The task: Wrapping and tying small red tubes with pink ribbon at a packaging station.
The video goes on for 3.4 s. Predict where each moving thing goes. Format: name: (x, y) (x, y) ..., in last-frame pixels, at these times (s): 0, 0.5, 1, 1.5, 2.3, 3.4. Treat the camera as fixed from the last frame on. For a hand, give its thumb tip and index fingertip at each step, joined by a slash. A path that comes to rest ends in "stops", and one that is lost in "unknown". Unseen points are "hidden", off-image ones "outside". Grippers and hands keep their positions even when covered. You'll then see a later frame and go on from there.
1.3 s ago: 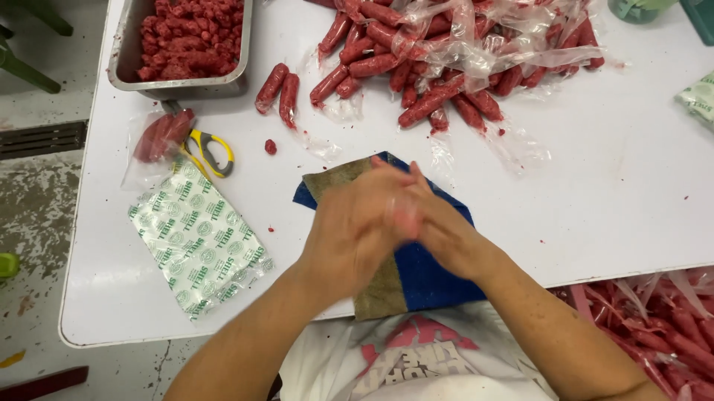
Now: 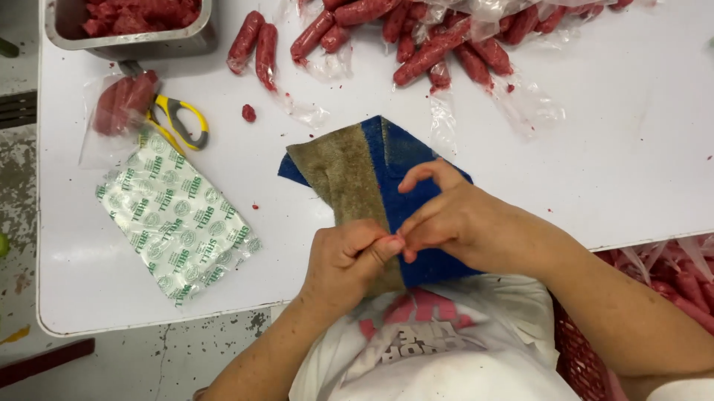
red sausage in clear wrap: (397, 239) (420, 216) (391, 247) hidden hidden hidden
red sausage in clear wrap: (267, 55) (267, 55) (267, 55) (290, 75) (422, 233) (409, 242)
left hand: (400, 243)/(399, 259) (414, 255)/(383, 224) (386, 192)/(390, 191) (298, 84)/(300, 85) (338, 266)/(394, 240) (423, 283)/(401, 234)
right hand: (409, 241)/(406, 258) (401, 233)/(405, 220) (397, 246)/(393, 253) (560, 203)/(533, 178) (414, 247)/(402, 244) (408, 252)/(402, 266)

